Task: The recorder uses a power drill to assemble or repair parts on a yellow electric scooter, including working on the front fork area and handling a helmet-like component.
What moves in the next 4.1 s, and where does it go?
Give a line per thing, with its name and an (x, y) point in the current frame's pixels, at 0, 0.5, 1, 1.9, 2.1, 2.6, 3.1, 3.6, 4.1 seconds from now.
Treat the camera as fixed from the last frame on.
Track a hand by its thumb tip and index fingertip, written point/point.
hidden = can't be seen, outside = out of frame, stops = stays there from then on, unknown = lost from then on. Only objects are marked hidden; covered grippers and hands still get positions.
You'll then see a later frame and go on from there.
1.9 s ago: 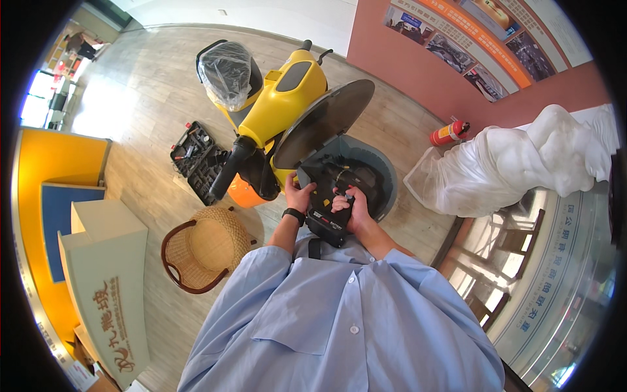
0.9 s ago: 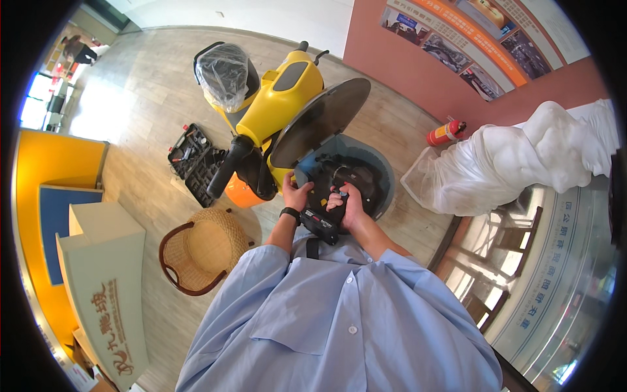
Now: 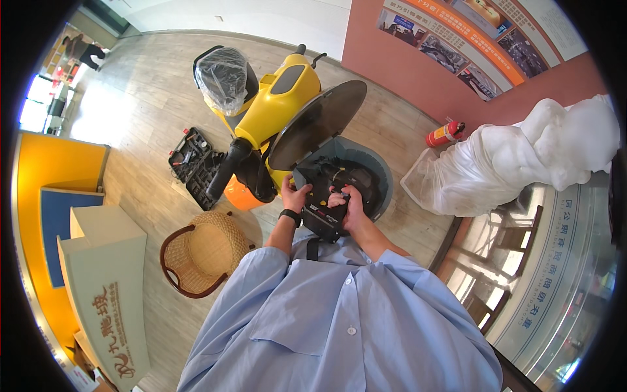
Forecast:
left hand: (310, 185)/(296, 174) (310, 185)/(295, 174) (307, 186)/(291, 173) (301, 193)/(299, 186) stops

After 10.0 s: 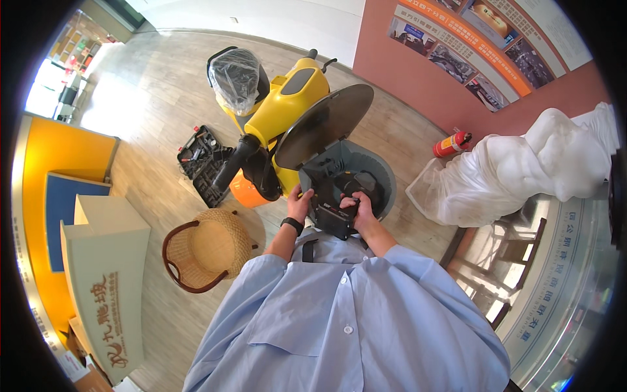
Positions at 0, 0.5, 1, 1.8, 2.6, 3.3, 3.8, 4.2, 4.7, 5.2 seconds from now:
black cordless power drill: (343, 206) (338, 206) (336, 206) (354, 203) (363, 194) stops
left hand: (311, 190)/(309, 183) (311, 191)/(309, 183) (313, 191)/(310, 184) (321, 191)/(320, 184) (321, 212)/(299, 198) (320, 220)/(308, 207) (323, 220)/(308, 206) stops
right hand: (353, 193)/(345, 194) (348, 193)/(340, 195) (346, 193)/(338, 194) (367, 191)/(356, 192) (362, 199)/(357, 192) stops

